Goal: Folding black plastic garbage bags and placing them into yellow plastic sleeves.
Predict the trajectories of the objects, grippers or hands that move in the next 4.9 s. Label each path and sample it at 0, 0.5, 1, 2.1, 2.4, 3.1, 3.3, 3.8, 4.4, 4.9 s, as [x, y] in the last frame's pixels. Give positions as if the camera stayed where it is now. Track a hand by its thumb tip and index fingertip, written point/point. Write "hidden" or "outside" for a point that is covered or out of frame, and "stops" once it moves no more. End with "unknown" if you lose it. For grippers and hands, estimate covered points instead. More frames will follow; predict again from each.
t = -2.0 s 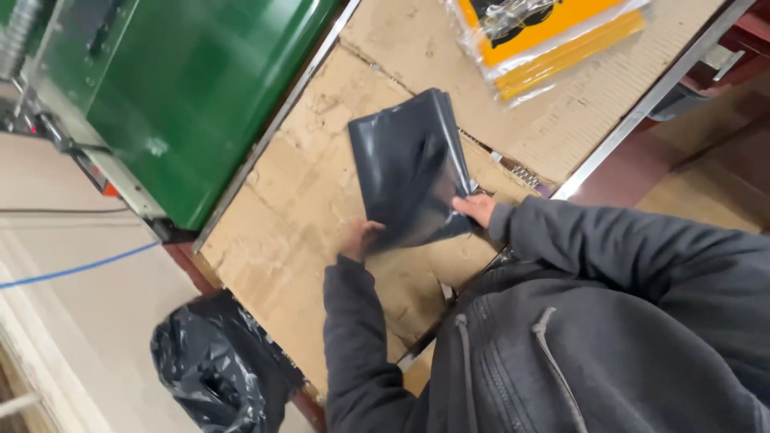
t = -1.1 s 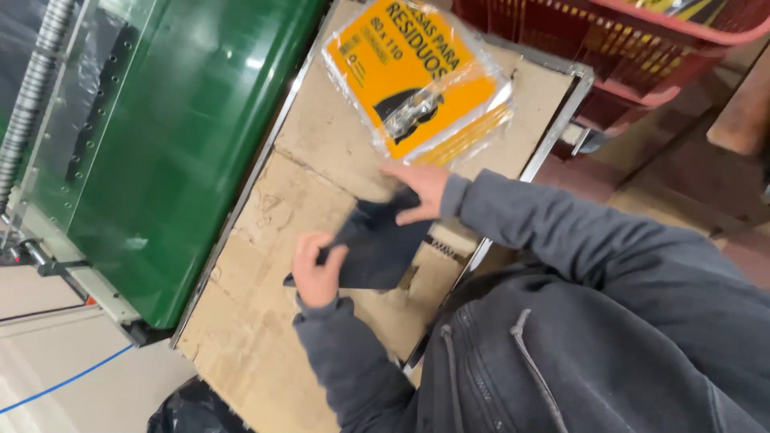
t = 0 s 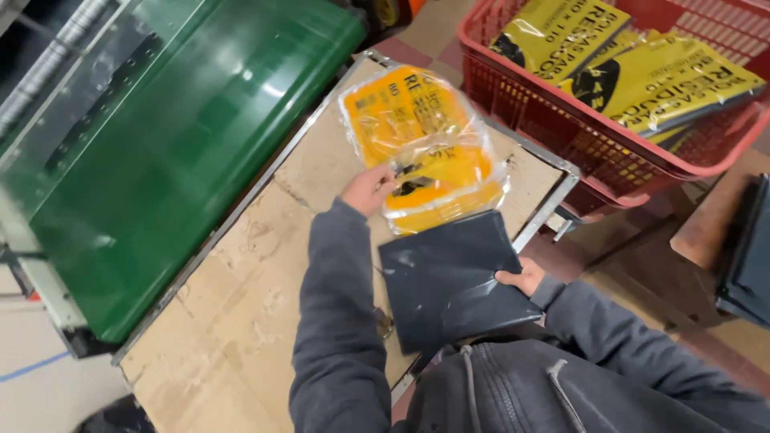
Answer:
black garbage bags: [455, 281] [374, 270] [342, 195] [369, 312] [339, 293] [325, 362] [329, 365] [303, 409] [488, 109] hidden
yellow printed plastic sleeve: [421, 135] [360, 279] [241, 288] [205, 329] [208, 328] [221, 328] [285, 341] [295, 401] [477, 102] hidden
black garbage bags: hidden hidden hidden hidden hidden hidden hidden [128, 293] [128, 293] [246, 245]
left hand: [390, 186]/[387, 182] [373, 374]/[355, 338] [286, 359]/[283, 354] [284, 347]/[268, 343] [276, 375]/[263, 371] [271, 419]/[252, 401] outside/[309, 426] outside [294, 424]/[287, 419] [336, 385]/[335, 376]
right hand: [496, 277]/[490, 271] [429, 247]/[421, 240] [364, 207]/[368, 191] [400, 292]/[397, 287] [373, 288]/[372, 283] [317, 286]/[321, 285] [379, 324]/[383, 321] outside/[299, 399] [509, 137]/[517, 113] [370, 226]/[369, 204]

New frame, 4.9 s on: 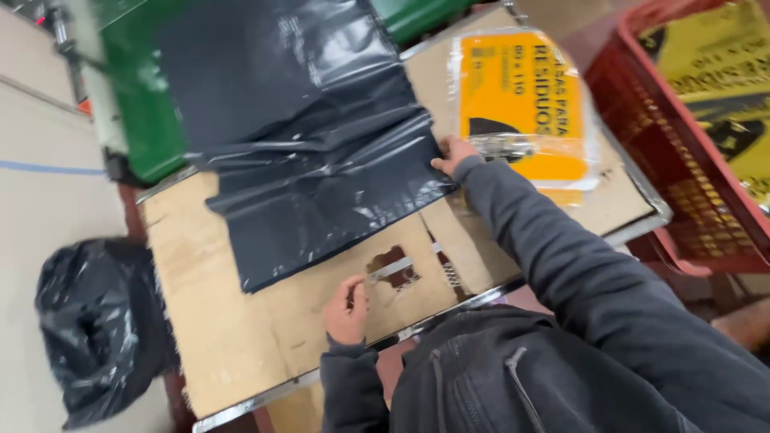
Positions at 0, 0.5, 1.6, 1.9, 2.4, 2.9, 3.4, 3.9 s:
black garbage bags: [307, 132] [316, 148] [355, 271] [311, 152] [318, 143] [328, 197] [332, 209] [355, 227]
left hand: [358, 285]/[359, 278] [346, 294]/[350, 289] [106, 377]/[144, 353] [209, 218]/[173, 200] [241, 272]/[244, 281] [278, 269]/[258, 257] [332, 198]/[319, 179] [192, 187]/[234, 185]
right hand: [433, 163]/[440, 143] [414, 156]/[427, 151] [616, 177]/[598, 169] [433, 110]/[434, 91] [454, 157]/[461, 160] [429, 200]/[432, 183] [365, 105]/[381, 81] unknown

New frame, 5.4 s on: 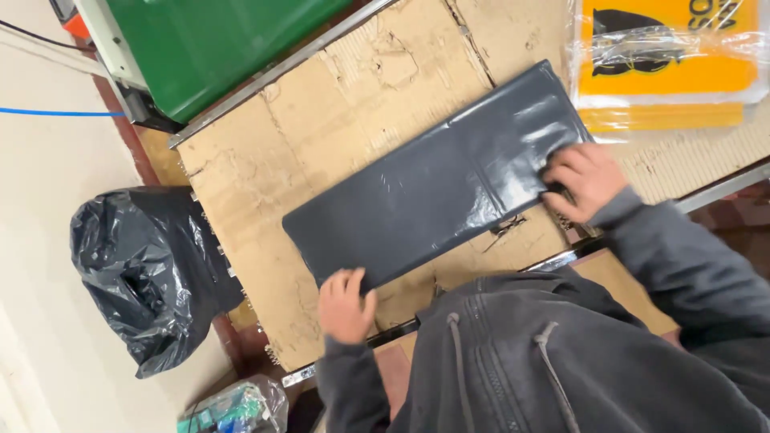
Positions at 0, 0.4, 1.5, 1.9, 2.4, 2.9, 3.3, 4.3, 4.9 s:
black garbage bags: [439, 183] [442, 187] [484, 180] [492, 183] [552, 210] [572, 216] [575, 199] [525, 46] [498, 215]
yellow printed plastic sleeve: [668, 42] [668, 42] [668, 42] [668, 42] [668, 42] outside [723, 2] [389, 106] [327, 139]
left hand: [371, 286]/[361, 264] [414, 215]/[377, 184] [415, 196]/[412, 195] [456, 146]/[433, 133] [598, 111]/[599, 115] [626, 70]/[626, 68] [640, 33]/[639, 33] [397, 207]/[399, 203] [391, 190]/[385, 187]
right hand: [544, 189]/[541, 172] [455, 168]/[456, 121] [504, 240]/[493, 240] [567, 199]/[577, 191] [588, 207]/[590, 184] [613, 225]/[611, 199] [634, 215]/[628, 199] [553, 78]/[570, 53] [553, 204]/[543, 190]

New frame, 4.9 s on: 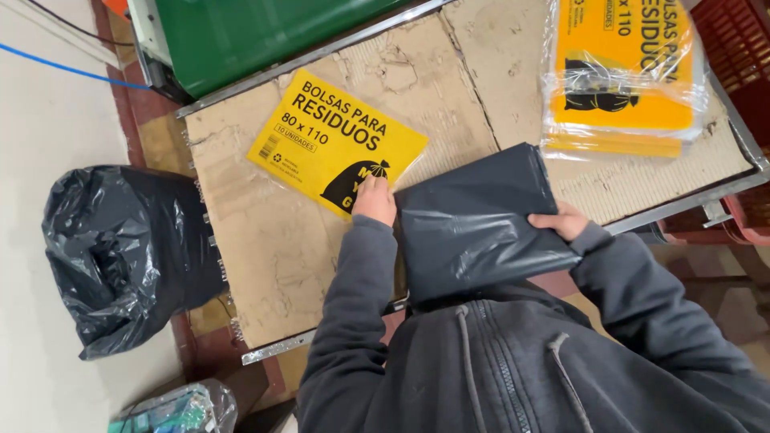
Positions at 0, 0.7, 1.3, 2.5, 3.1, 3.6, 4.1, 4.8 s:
black garbage bags: [484, 226] [393, 230] [411, 238] hidden hidden hidden hidden hidden
yellow printed plastic sleeve: [337, 142] [297, 157] [402, 232] hidden hidden hidden hidden hidden
black garbage bags: hidden hidden hidden [451, 7] [459, 77] [426, 91] [402, 88] [508, 229]
left hand: [390, 191]/[385, 188] [316, 246]/[310, 230] [400, 334]/[403, 310] [460, 232]/[462, 220] [430, 267]/[437, 278] [428, 247]/[432, 252] [409, 230]/[435, 230] [337, 298]/[352, 288]
right hand: [532, 217]/[524, 207] [420, 161]/[419, 158] [495, 260]/[496, 259] unknown

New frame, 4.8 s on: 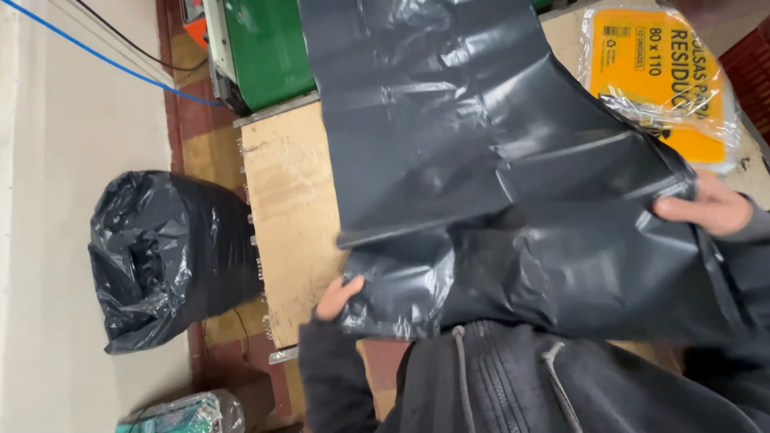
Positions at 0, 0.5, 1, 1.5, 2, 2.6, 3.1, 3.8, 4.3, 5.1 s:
black garbage bags: [505, 192] [484, 221] [449, 103] [449, 112] [431, 93] [429, 81] [444, 93] [457, 145] [472, 104] [461, 159]
left hand: [346, 285]/[361, 280] [298, 311]/[321, 282] [337, 191]/[314, 191] [333, 246]/[328, 252] [464, 198]/[451, 162] [429, 142]/[425, 127] [311, 104]/[350, 110] [331, 138]/[328, 123] [343, 216]/[351, 203] [408, 215]/[378, 181]

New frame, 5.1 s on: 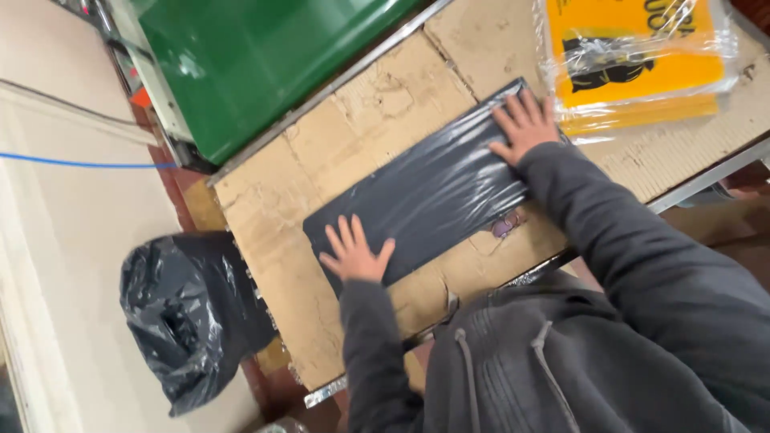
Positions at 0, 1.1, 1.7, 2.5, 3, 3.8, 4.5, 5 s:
black garbage bags: [427, 192] [458, 188] [518, 175] [592, 225] [587, 188] [564, 217] [426, 251] [442, 263]
yellow printed plastic sleeve: [632, 42] [632, 42] [632, 42] [602, 35] [605, 79] [371, 155] [357, 168] [390, 197]
left hand: [397, 242]/[357, 215] [405, 218]/[400, 230] [498, 155]/[486, 146] [605, 77]/[601, 77] [545, 101]/[549, 91] [409, 220]/[393, 209] [361, 259]/[353, 250] [394, 314]/[386, 287]
right hand: [488, 146]/[495, 106] [494, 239]/[490, 238] [551, 159]/[577, 96] [638, 225]/[629, 209] [649, 188]/[639, 175] [628, 213]/[624, 183] [503, 252]/[502, 256] [477, 218]/[481, 217]

